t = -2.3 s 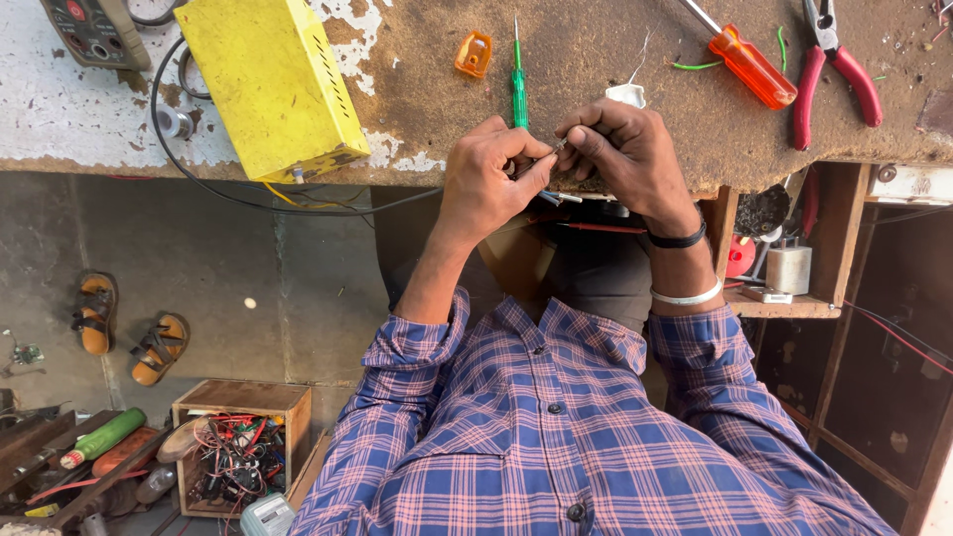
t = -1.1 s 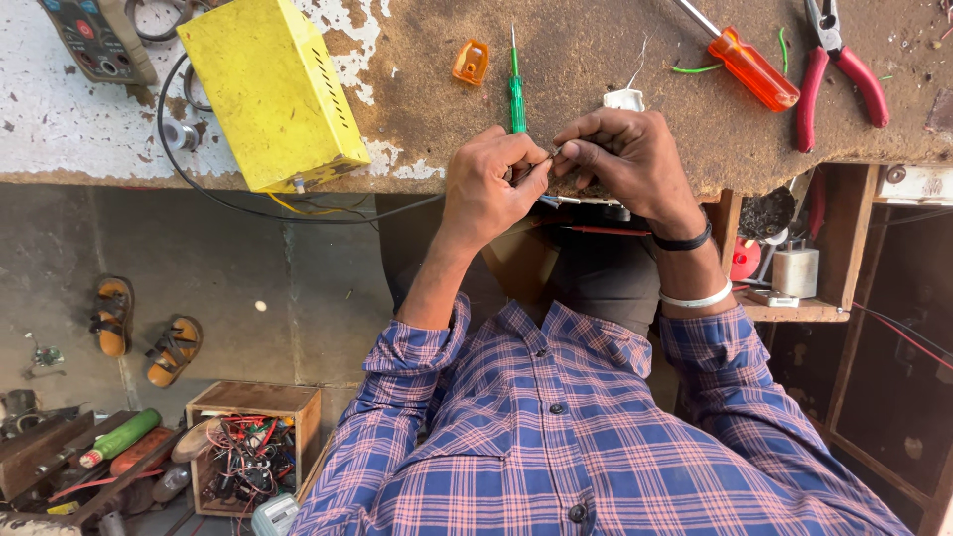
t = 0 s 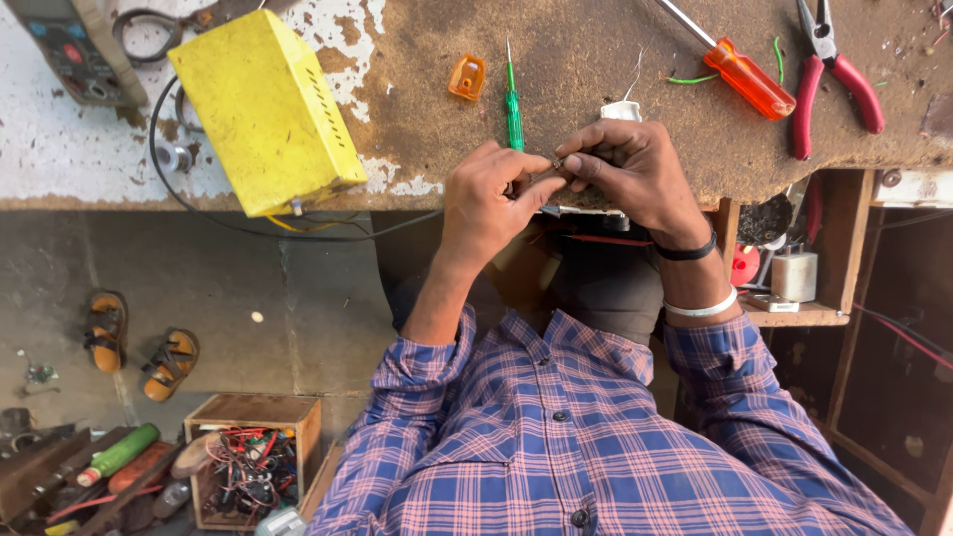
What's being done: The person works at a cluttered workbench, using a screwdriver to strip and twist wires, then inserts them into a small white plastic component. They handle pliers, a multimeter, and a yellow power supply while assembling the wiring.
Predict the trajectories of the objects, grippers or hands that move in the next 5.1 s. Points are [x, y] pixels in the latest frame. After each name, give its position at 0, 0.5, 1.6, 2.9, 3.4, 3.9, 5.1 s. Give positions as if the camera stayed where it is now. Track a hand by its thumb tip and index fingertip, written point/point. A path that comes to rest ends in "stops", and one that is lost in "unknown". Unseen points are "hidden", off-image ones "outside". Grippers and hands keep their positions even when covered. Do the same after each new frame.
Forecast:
black electrical cable: [415, 220] [405, 212] [434, 234] [433, 230] [458, 219] [455, 228] [430, 219]
small metal plug pin: [557, 162] [553, 170] [571, 165] [560, 166] [588, 151] [584, 156] [560, 134]
left hand: [559, 183]/[543, 168] [548, 176]/[538, 166] [575, 174]/[559, 167] [556, 176]/[546, 180] [585, 159]/[577, 153] [587, 165]/[572, 157] [558, 151]/[545, 155]
right hand: [569, 162]/[564, 150] [568, 171]/[564, 167] [583, 162]/[574, 159] [571, 161]/[562, 157] [601, 150]/[588, 147] [596, 157]/[582, 147] [573, 85]/[538, 81]

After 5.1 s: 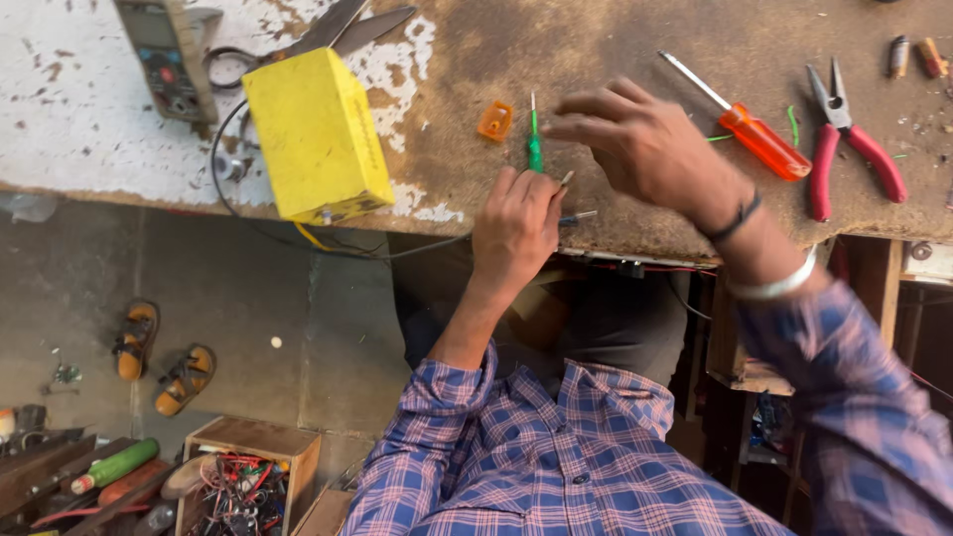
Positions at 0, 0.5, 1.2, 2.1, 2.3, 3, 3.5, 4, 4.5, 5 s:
green tester screwdriver: [535, 143] [637, 78] [607, 168] [601, 174] [603, 172] [627, 166] [607, 175] [621, 154] [613, 157] [596, 178]
right hand: [580, 137]/[548, 131] [607, 113]/[614, 88] [588, 186]/[620, 142] [578, 181]/[602, 144] [579, 180]/[604, 143] [595, 179]/[616, 114] [594, 206]/[594, 136] [598, 176]/[611, 117] [585, 187]/[594, 126] [576, 198]/[567, 148]

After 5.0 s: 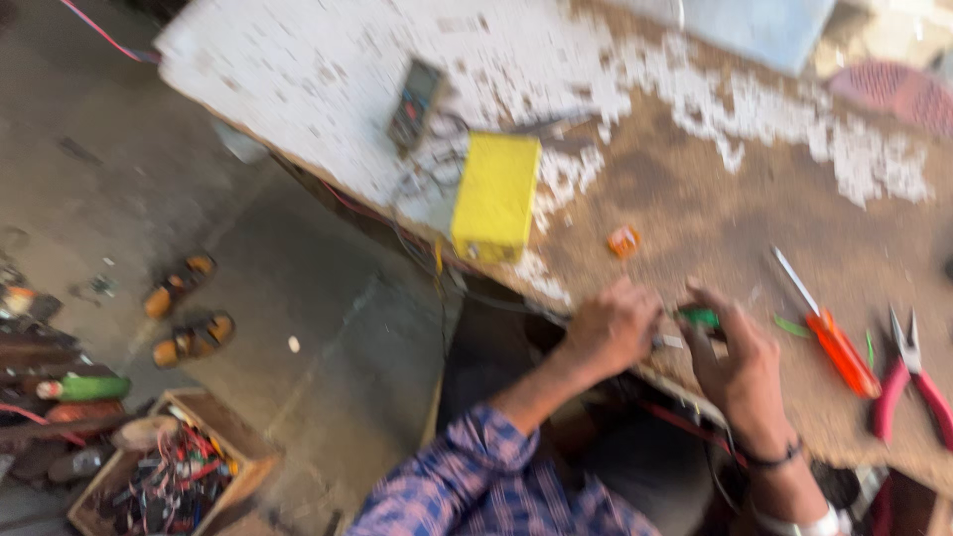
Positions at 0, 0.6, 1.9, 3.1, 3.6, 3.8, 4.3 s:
green tester screwdriver: [697, 316] [711, 305] [701, 314] [717, 315] [693, 317] [689, 319] [682, 311]
black electrical cable: [539, 311] [527, 307] [516, 310] [539, 316] [528, 316] stops
small metal plug pin: [666, 297] [654, 281] [634, 266] [689, 314] [656, 269] stops
left hand: [664, 314]/[653, 307] [647, 295]/[651, 290] [628, 277]/[642, 282] [679, 313]/[678, 322] [643, 271]/[651, 264] [650, 274]/[656, 271] [649, 276]/[657, 272]
right hand: [683, 321]/[694, 279] [711, 308]/[736, 307] [699, 314]/[700, 307] [703, 317]/[698, 305] [689, 324]/[694, 305] [684, 325]/[692, 304] [683, 317]/[686, 310]

